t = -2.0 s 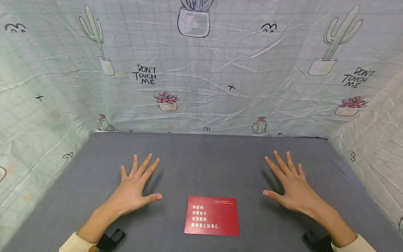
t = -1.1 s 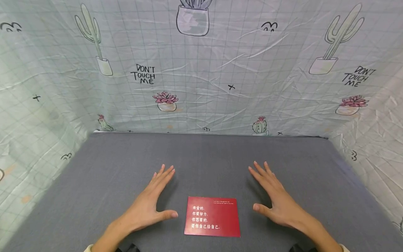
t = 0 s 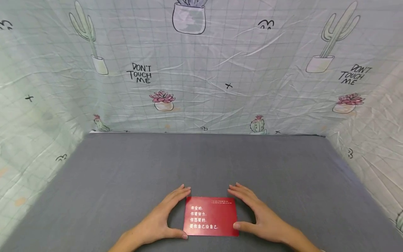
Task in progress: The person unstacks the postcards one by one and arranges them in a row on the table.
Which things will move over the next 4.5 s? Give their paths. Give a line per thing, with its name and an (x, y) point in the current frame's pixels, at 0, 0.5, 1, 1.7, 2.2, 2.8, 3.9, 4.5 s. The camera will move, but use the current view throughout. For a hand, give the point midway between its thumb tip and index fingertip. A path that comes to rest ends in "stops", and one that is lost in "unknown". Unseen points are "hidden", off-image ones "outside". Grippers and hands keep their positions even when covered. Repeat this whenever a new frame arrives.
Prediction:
red postcard: (211, 216) (211, 216) (212, 217) (211, 216) (212, 215) (212, 211) (191, 184) (174, 167)
left hand: (188, 214) (190, 219) (191, 216) (190, 217) (190, 214) (189, 211) (170, 185) (155, 166)
right hand: (230, 207) (227, 219) (226, 224) (226, 222) (226, 221) (227, 217) (208, 189) (191, 171)

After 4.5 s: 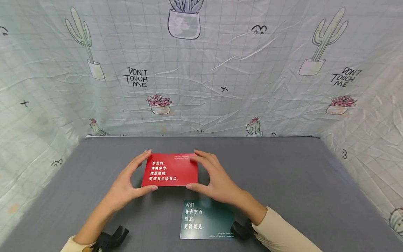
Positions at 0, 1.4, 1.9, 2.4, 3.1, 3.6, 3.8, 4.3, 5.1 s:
red postcard: (171, 169) (141, 147) (138, 150) (138, 152) (140, 156) stops
left hand: (152, 169) (124, 146) (125, 149) (125, 152) (127, 156) (127, 157) unknown
right hand: (187, 173) (153, 150) (150, 151) (149, 154) (150, 157) (150, 158) (150, 158) (151, 157) (157, 153)

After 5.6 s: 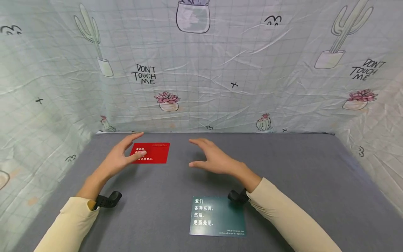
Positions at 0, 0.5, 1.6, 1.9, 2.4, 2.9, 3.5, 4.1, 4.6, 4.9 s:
teal postcard with four lines of text: (218, 216) (218, 216) (218, 216) (218, 216) (218, 216) (219, 216) (220, 215) (219, 214) (217, 209) (213, 200)
left hand: (142, 144) (161, 160) (201, 212) (202, 215) (201, 215) (203, 217) (202, 215) (203, 216) (199, 210) (194, 201)
right hand: (187, 153) (206, 168) (225, 211) (227, 211) (228, 215) (227, 218) (227, 220) (227, 218) (226, 214) (229, 206)

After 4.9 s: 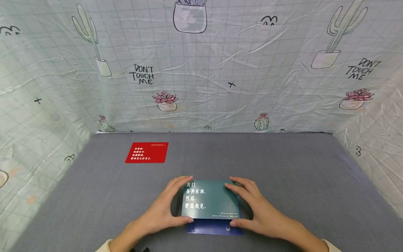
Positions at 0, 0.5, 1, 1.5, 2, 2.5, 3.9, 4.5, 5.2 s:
teal postcard with four lines of text: (210, 199) (207, 187) (202, 174) (196, 162) (193, 155) (190, 151) (186, 152) stops
left hand: (192, 200) (187, 188) (183, 174) (179, 162) (177, 156) (175, 152) (172, 152) unknown
right hand: (227, 205) (225, 192) (220, 180) (212, 167) (208, 159) (203, 154) (198, 153) stops

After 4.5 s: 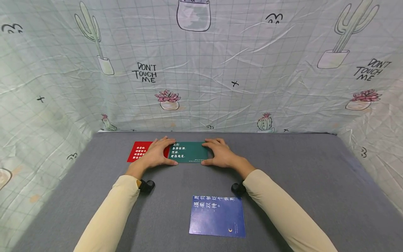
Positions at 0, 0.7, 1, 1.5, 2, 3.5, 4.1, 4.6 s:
right hand: (201, 153) (200, 153) (201, 153) (200, 153) (200, 153) (223, 184) (231, 208) (233, 218)

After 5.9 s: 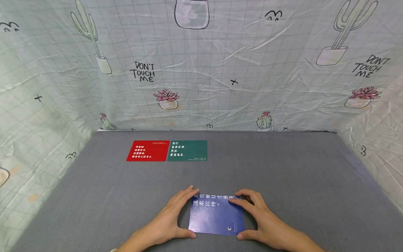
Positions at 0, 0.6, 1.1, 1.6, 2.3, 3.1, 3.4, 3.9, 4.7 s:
blue postcard with moon: (217, 213) (216, 213) (216, 214) (219, 205) (226, 184) (232, 157) (230, 152) stops
left hand: (197, 214) (196, 214) (197, 213) (199, 204) (208, 184) (214, 157) (214, 153) stops
right hand: (232, 219) (232, 220) (231, 218) (234, 212) (242, 192) (246, 163) (244, 157) unknown

